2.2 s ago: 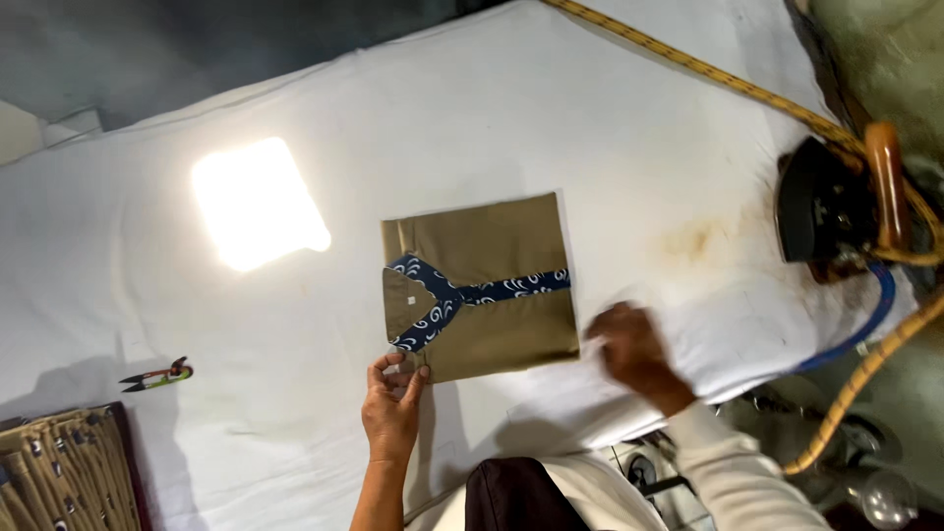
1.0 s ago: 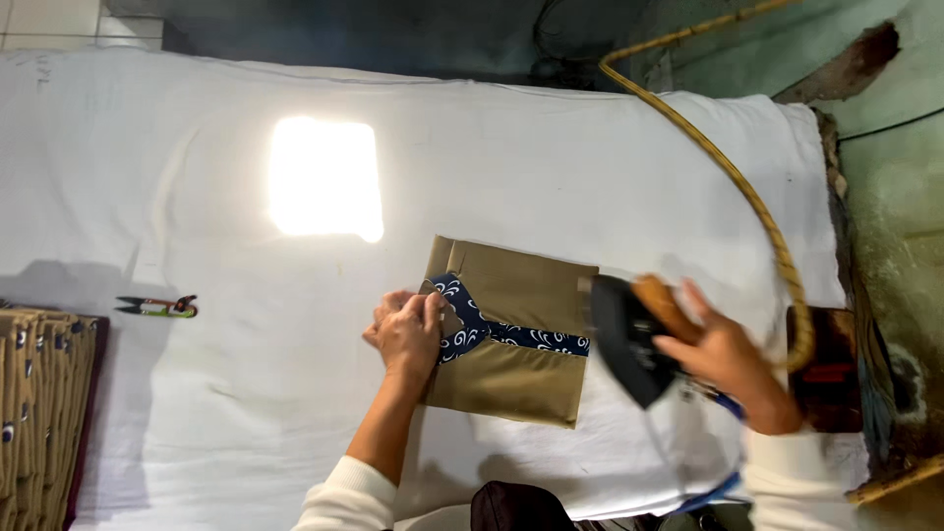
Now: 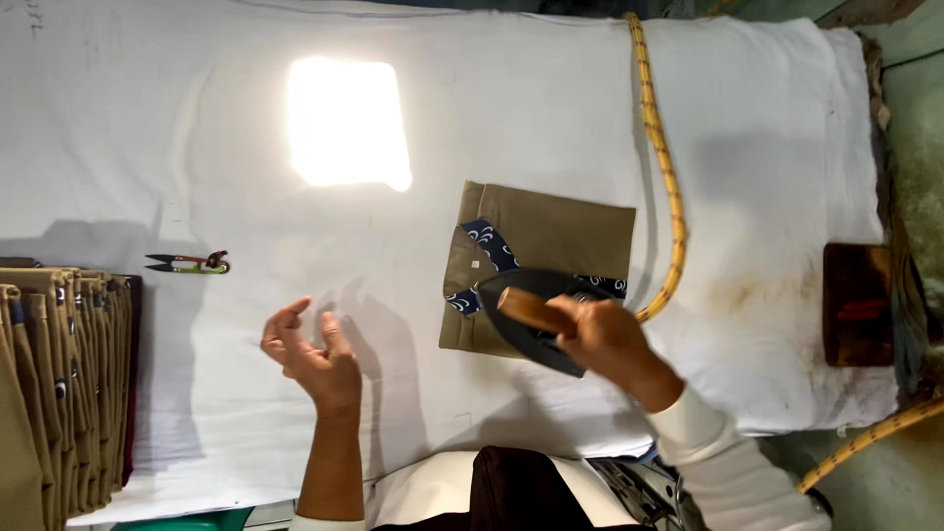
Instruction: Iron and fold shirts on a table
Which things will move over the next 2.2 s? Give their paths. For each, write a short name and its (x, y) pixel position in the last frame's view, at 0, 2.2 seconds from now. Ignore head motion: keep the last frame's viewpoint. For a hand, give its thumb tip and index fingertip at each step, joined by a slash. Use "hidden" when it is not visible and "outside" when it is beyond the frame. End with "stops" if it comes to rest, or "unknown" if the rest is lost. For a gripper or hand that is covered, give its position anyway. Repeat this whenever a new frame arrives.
folded khaki shirt with navy trim: (540, 263) (530, 281)
left hand: (332, 316)/(311, 305) (440, 323)/(422, 310)

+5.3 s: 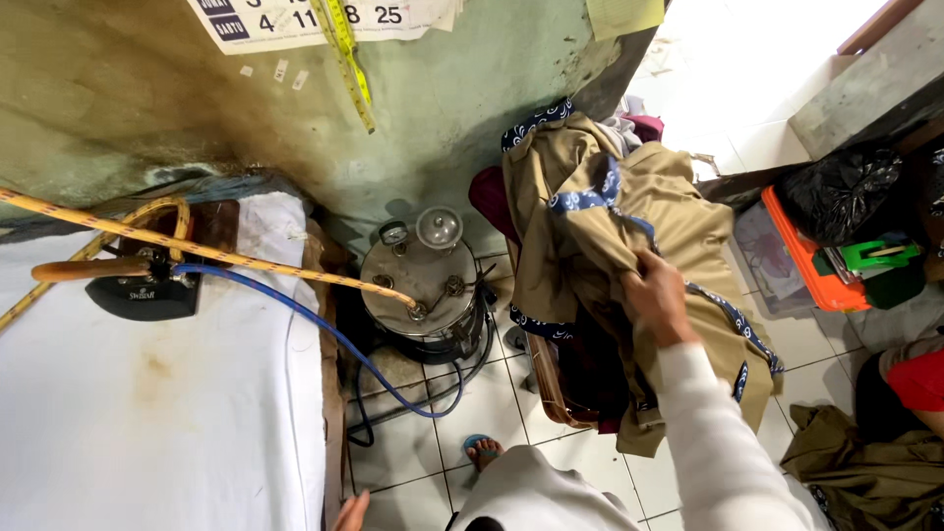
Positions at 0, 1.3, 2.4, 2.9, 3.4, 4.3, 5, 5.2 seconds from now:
loose khaki shirt with navy trim: (649, 273) outside outside outside outside outside outside outside
right hand: (626, 278)/(621, 256) outside (321, 473)/(334, 460) (203, 435)/(220, 408) (158, 427)/(168, 417) outside (75, 519)/(79, 504) (78, 520)/(79, 503)

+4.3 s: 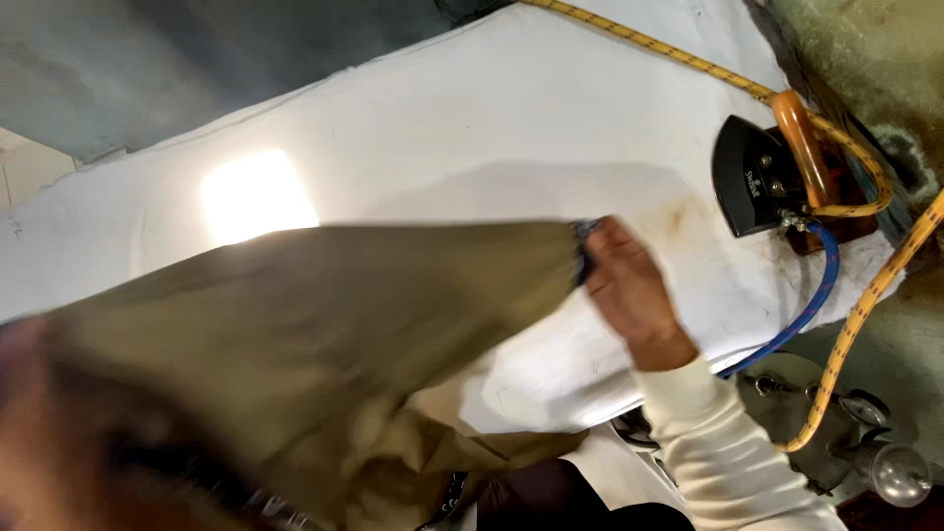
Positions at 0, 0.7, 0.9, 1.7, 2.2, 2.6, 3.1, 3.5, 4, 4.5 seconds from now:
loose khaki shirt with navy trim: (295, 361) (380, 331) (385, 330) (390, 323) (396, 314) (377, 318) (377, 318) (377, 318) (381, 338) (367, 363)
left hand: (150, 336)/(127, 349) (329, 241)/(307, 250) (364, 227)/(325, 226) (529, 292)/(523, 261) (580, 302)/(572, 247) (562, 287)/(565, 248) (532, 320)/(513, 270) (514, 291)/(501, 254) (371, 237)/(367, 234) (499, 269)/(490, 236)
right hand: (584, 232)/(583, 237) (554, 219)/(560, 211) (554, 221)/(560, 210) (586, 304)/(584, 299) (607, 309)/(608, 307) (560, 267)/(559, 241) (546, 272)/(564, 230) (540, 245)/(568, 206) stops

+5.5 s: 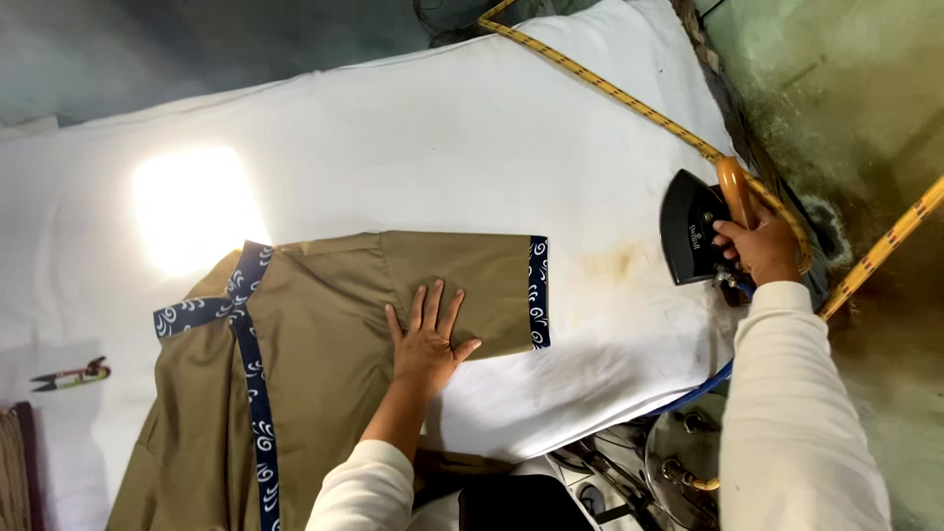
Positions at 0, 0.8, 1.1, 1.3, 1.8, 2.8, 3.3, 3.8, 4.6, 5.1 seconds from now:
black steam iron with wooden handle: (705, 226) (466, 312) (394, 224) (422, 232) (548, 221) (655, 246) (649, 256) stops
loose khaki shirt with navy trim: (302, 376) (302, 376) (302, 376) (302, 376) (302, 376) (302, 376) (332, 382) (297, 403) (410, 398) (293, 254)
left hand: (479, 338)/(460, 291) (375, 374)/(369, 342) (317, 460)/(329, 439) (310, 479)/(325, 461) (334, 468)/(353, 454) (259, 500)/(221, 488) outside outside (309, 268)/(322, 273) unknown
right hand: (715, 226)/(722, 212) (479, 322)/(482, 308) (399, 218)/(397, 205) (429, 226)/(436, 221) (562, 224)/(562, 215) (659, 235)/(739, 197) (583, 316)/(591, 295) (361, 506)/(361, 481) outside (680, 195)/(661, 213)

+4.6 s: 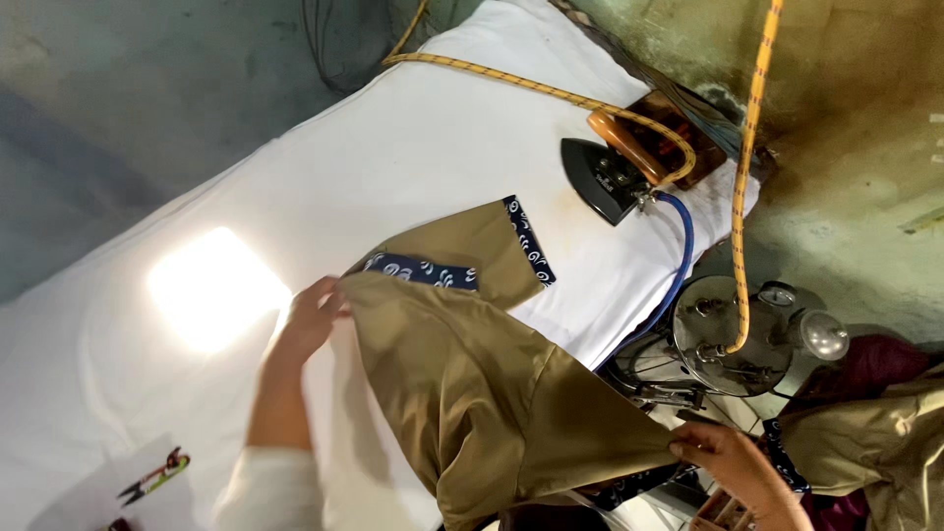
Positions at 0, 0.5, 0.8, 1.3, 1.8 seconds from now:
loose khaki shirt with navy trim: (465, 376) (328, 281) (115, 131) (271, 323) (267, 320)
right hand: (669, 448)/(664, 447) (598, 93)/(592, 112) (592, 28)/(581, 54) (542, 293)/(525, 292) (517, 270)/(527, 263)

